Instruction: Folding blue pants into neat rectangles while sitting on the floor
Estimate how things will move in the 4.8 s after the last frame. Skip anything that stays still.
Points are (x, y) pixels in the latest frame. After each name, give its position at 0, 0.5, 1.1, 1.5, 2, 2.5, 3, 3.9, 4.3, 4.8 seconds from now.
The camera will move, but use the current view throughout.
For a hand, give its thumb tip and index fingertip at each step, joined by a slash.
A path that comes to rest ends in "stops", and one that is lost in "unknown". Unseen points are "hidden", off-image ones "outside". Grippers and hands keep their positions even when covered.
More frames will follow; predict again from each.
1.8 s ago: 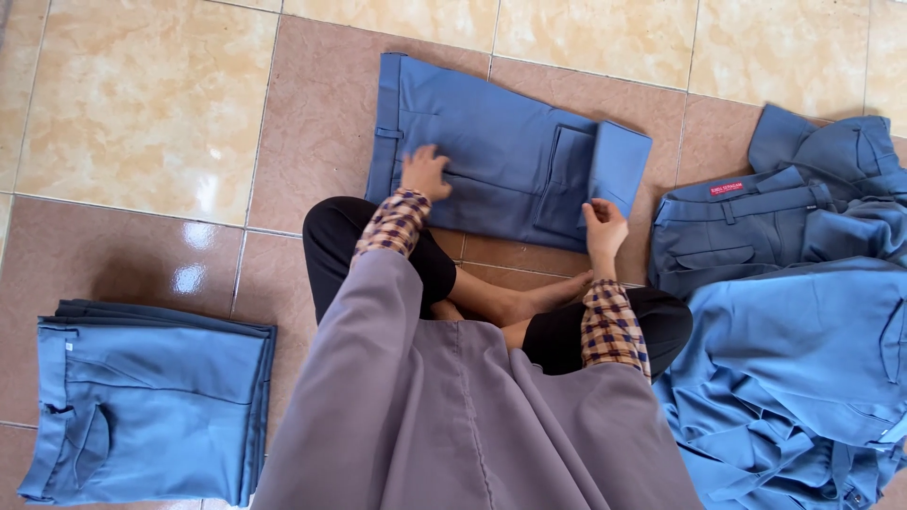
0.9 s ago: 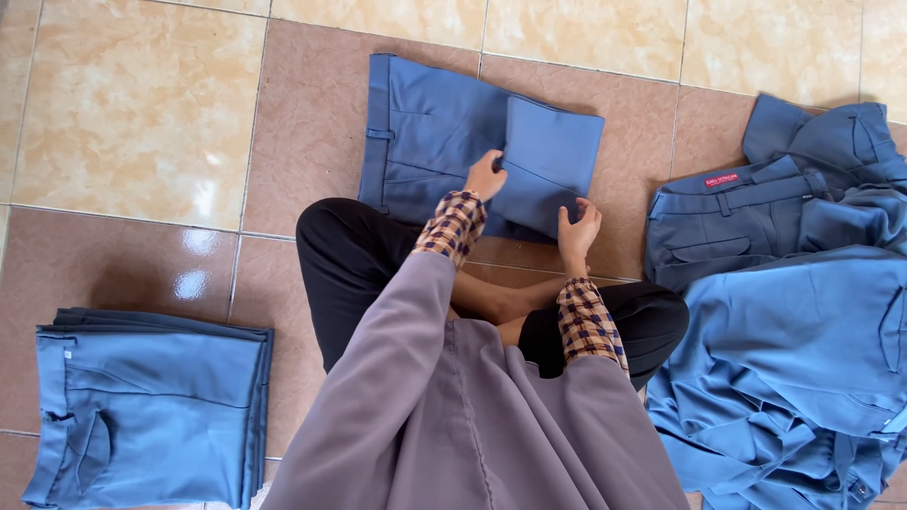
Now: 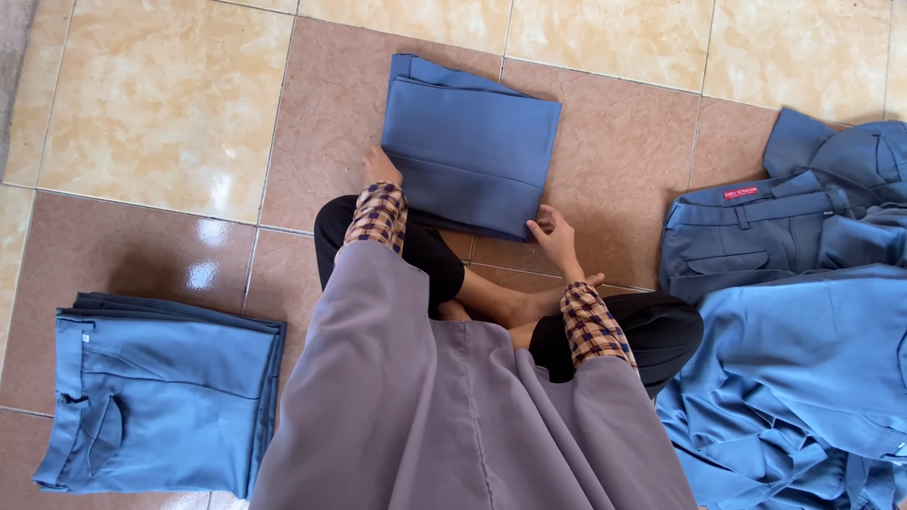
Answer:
blue pants: (469, 152) (474, 148) (504, 149) (504, 140) (518, 149) (517, 151) (518, 151) (518, 160) (590, 159) (548, 178)
left hand: (385, 162)/(380, 149) (473, 216)/(446, 161) (488, 215)/(468, 182) (484, 239)/(480, 189) (433, 181)/(438, 161) (434, 186)/(423, 173) (443, 184)/(420, 188) (507, 185)/(496, 161) (558, 159)/(565, 152) (474, 156)/(475, 161)
right hand: (528, 222)/(542, 205) (532, 227)/(545, 211) (548, 226)/(546, 206) (554, 214)/(557, 210) (542, 215)/(555, 207) (536, 219)/(549, 216) (556, 214)/(566, 213) (556, 211)/(572, 190) (550, 201)/(565, 170) (472, 231)/(473, 197)

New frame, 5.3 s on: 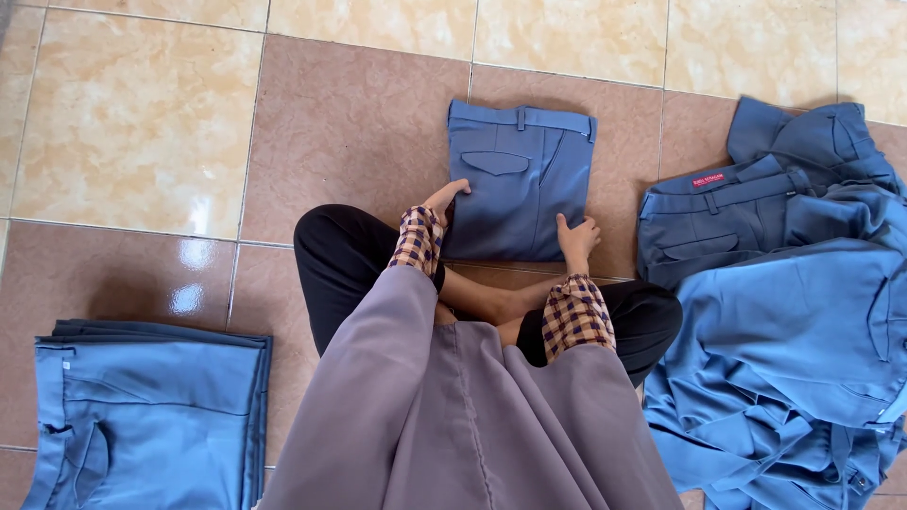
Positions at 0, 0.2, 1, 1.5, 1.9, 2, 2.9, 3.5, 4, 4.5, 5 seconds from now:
blue pants: (517, 181) (517, 184) (498, 138) (495, 160) (495, 170) (495, 171) (496, 169) (496, 172) (496, 174) (495, 170) (493, 165)
left hand: (472, 188)/(456, 188) (478, 182)/(461, 186) (439, 166)/(421, 167) (430, 198)/(417, 188) (430, 173)/(414, 170) (427, 169)/(415, 167) (419, 163)/(417, 169) (415, 167)/(413, 175) (421, 179)/(416, 182) (417, 172)/(411, 182) (420, 185)/(410, 190)
right hand: (557, 215)/(585, 216) (547, 216)/(574, 217) (540, 194)/(557, 184) (543, 222)/(550, 225) (549, 209)/(561, 204) (551, 206)/(561, 200) (557, 192)/(563, 197) (566, 199)/(568, 203) (551, 213)/(560, 212) (555, 214)/(557, 221) (550, 223)/(555, 225)

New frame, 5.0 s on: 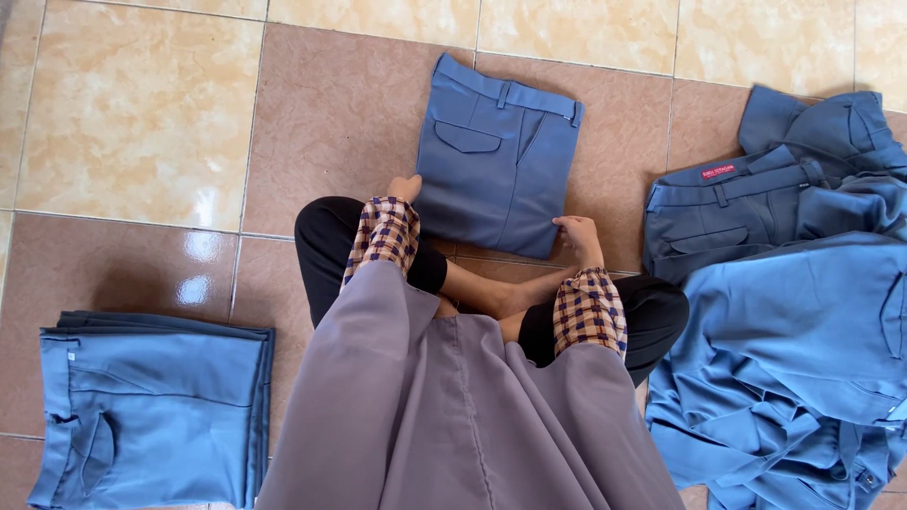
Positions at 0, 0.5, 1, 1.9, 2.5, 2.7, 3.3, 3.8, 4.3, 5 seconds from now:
blue pants: (495, 160) (500, 159) (499, 171) (134, 273) (142, 446) (156, 432) (174, 427) (161, 438) stops
left hand: (421, 180)/(411, 186) (444, 157)/(422, 165) (447, 152)/(439, 151) (26, 430)/(46, 396) outside (205, 486)/(206, 495) (219, 486)/(216, 493) (169, 483)/outside (187, 459)/(151, 484) (172, 437)/(145, 459)
right hand: (552, 219)/(557, 220) (544, 180)/(555, 186) (545, 173)/(556, 175) (175, 239)/(195, 199) (179, 405)/(172, 373) (206, 392)/(207, 376) (233, 378)/(236, 366) (152, 463)/(111, 447) (191, 447)/(161, 426) (178, 437)/(146, 409)

